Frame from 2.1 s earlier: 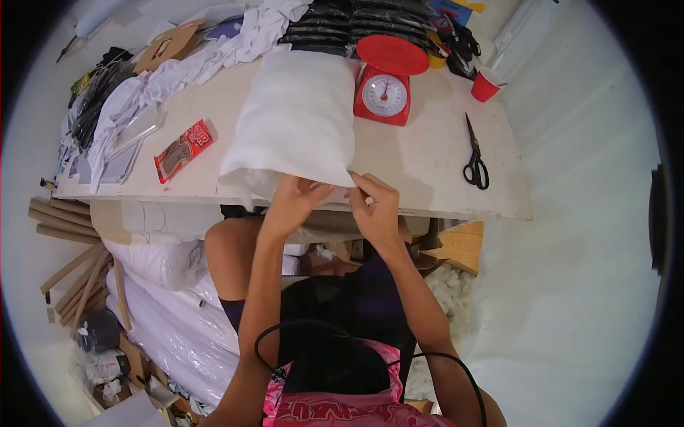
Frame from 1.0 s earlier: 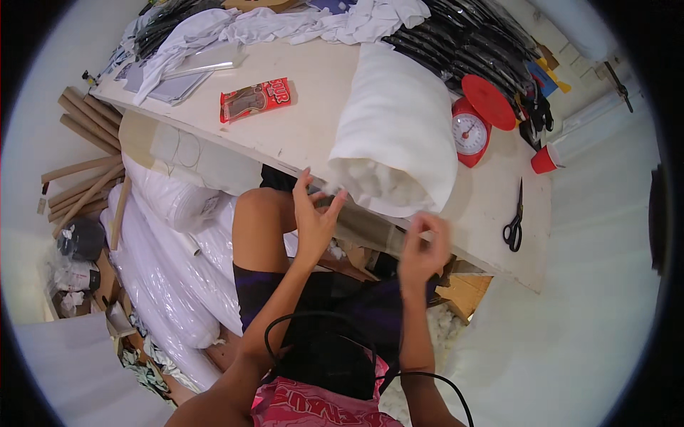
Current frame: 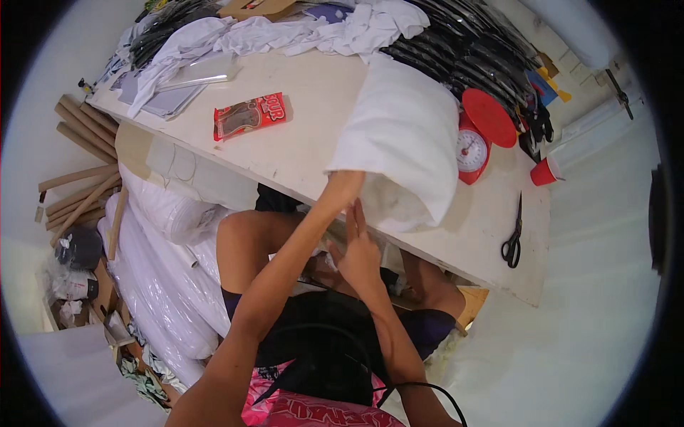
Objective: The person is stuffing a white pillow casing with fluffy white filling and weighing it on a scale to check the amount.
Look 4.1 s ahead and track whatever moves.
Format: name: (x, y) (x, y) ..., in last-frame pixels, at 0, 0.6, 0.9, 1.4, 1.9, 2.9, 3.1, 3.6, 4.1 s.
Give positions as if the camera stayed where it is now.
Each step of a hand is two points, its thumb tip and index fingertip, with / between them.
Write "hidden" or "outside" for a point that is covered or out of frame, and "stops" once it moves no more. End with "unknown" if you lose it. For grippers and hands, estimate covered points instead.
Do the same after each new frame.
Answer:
white pillow casing: (399, 139) (372, 123) (369, 115) (377, 119) (373, 122) (489, 132) (520, 111) (497, 104) (502, 107)
left hand: (359, 162)/(358, 148) (325, 177)/(319, 170) (322, 166)/(316, 163) (332, 204)/(333, 199) (329, 206)/(326, 206) (375, 84)/(409, 98) (447, 33)/(468, 56) (434, 43)/(447, 56) (411, 52)/(419, 68)
right hand: (334, 244)/(353, 206) (346, 201)/(341, 189) (353, 182)/(342, 168) (355, 176)/(356, 154) (348, 195)/(347, 169) (617, 191)/(603, 177) (611, 159)/(598, 146) (573, 142)/(564, 135) (584, 171)/(574, 161)

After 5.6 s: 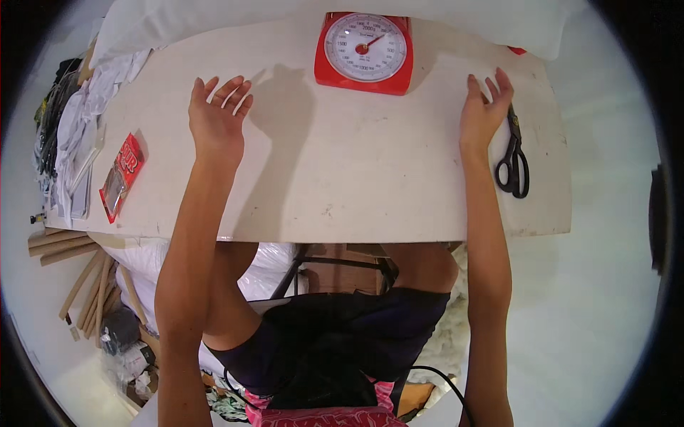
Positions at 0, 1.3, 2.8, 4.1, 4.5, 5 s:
white pillow casing: (337, 9) outside (226, 84) stops
clump of fluffy white filling: hidden hidden hidden (435, 398) (460, 384) outside

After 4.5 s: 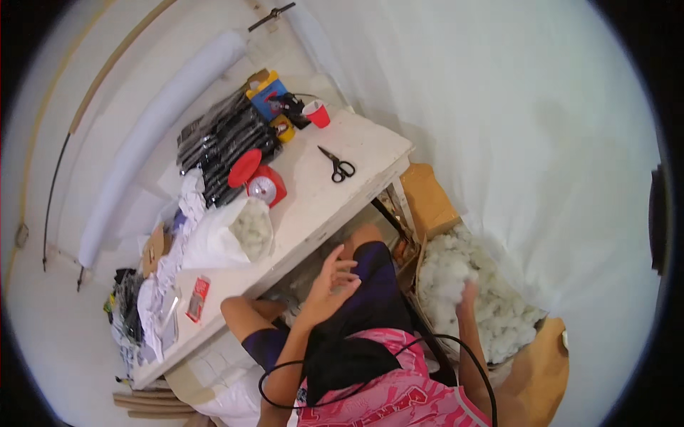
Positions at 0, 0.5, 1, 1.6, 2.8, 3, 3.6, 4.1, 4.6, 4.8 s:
clump of fluffy white filling: (451, 280) (246, 309) (200, 328) (188, 349) (188, 344) (176, 342) (179, 345) (177, 342) (181, 334) (182, 338)
left hand: (355, 285)/(340, 249) (258, 329)/(233, 304) (189, 344)/(182, 332) (184, 343)/(176, 340) (189, 357)/(175, 352) (175, 359)/(164, 356) (176, 363)/(168, 359) (197, 352)/(179, 339) (183, 352)/(173, 343) (183, 347)/(176, 331)
right hand: (466, 280)/(460, 281) (248, 309)/(240, 292) (217, 313)/(212, 307) (206, 360)/(199, 355) (194, 321)/(181, 321) (192, 306)/(179, 299) (187, 323)/(172, 314) (181, 348)/(163, 329) (177, 320)/(170, 303) (177, 339)/(168, 321)

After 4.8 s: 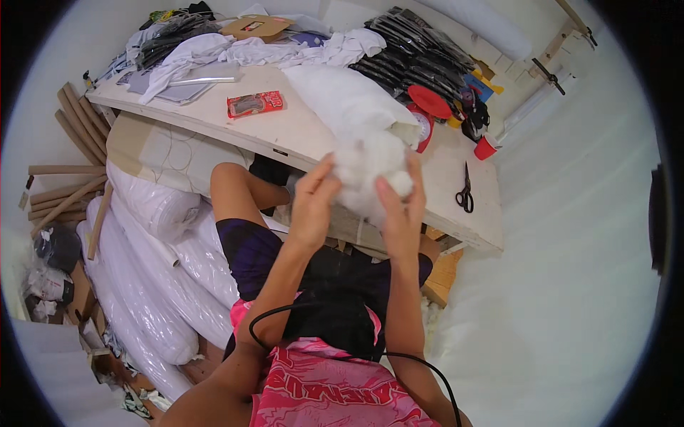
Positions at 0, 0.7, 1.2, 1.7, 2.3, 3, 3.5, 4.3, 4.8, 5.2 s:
clump of fluffy white filling: (370, 174) (373, 208) (337, 222) (311, 203) (337, 186) (341, 199) (361, 180) (310, 194) (300, 194) (301, 181)
left hand: (338, 174)/(349, 149) (338, 176)/(350, 197) (275, 161)/(292, 169) (288, 180)/(315, 186) (278, 164)/(296, 164) (242, 166)/(269, 160) (351, 195)/(336, 148) (262, 173)/(297, 161) (281, 174)/(292, 168) (263, 166)/(299, 171)
right hand: (390, 176)/(397, 144) (399, 193)/(396, 203) (441, 230)/(407, 232) (316, 193)/(322, 175) (380, 170)/(371, 152) (404, 200)/(401, 203) (378, 186)/(386, 147) (335, 175)/(335, 149) (307, 164)/(321, 138) (304, 170)/(304, 172)

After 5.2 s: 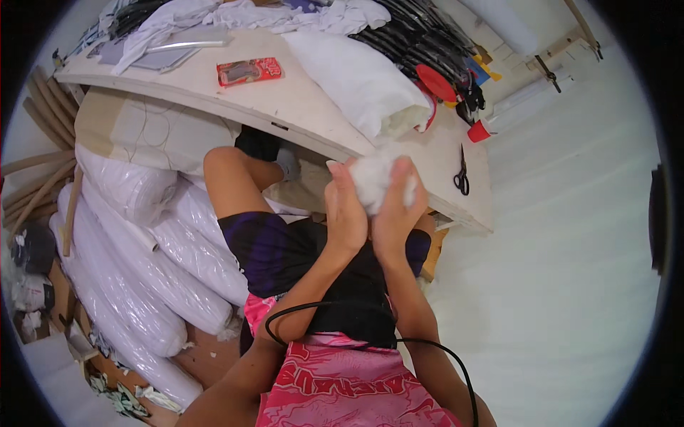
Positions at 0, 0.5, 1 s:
clump of fluffy white filling: (378, 179) (376, 153) (419, 166)
left hand: (336, 159)/(371, 164) (351, 125)/(361, 116) (408, 143)/(396, 128)
right hand: (384, 167)/(376, 166) (433, 157)/(417, 149) (422, 166)/(435, 163)

